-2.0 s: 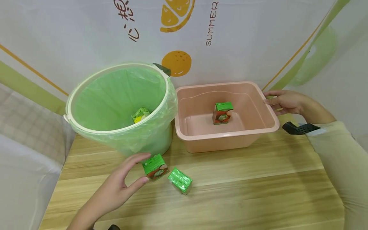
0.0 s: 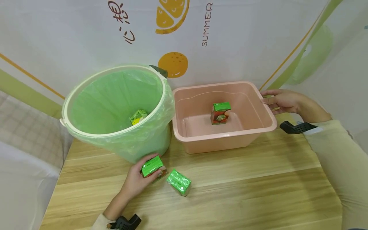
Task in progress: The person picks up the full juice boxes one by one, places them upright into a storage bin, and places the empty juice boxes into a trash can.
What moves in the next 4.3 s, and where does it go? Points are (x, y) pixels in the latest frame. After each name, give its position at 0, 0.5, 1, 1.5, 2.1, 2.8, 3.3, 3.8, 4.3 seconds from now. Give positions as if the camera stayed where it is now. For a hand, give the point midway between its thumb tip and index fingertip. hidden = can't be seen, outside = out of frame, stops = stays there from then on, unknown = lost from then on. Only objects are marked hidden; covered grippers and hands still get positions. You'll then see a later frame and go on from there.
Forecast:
red juice box with green top: (154, 168) (148, 169) (143, 169) (154, 169) (185, 152) (213, 111) (213, 98) (210, 97) (205, 101)
left hand: (156, 164) (151, 164) (148, 164) (161, 163) (191, 146) (219, 99) (218, 86) (215, 84) (211, 93)

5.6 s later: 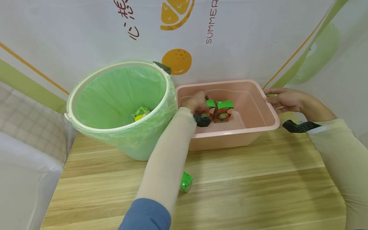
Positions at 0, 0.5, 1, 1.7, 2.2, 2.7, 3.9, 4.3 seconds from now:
left hand: (207, 107) (206, 109) (208, 113) (227, 98) (227, 123) (198, 148) (187, 177) (186, 184)

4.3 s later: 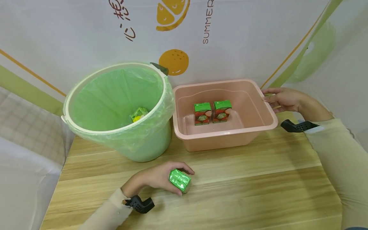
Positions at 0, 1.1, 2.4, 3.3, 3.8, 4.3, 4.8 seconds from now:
green juice box: (180, 181) (182, 174) (205, 137) (220, 105) (219, 107) (217, 111) (215, 117)
left hand: (185, 185) (189, 173) (215, 132) (229, 97) (225, 101) (222, 109) (221, 113)

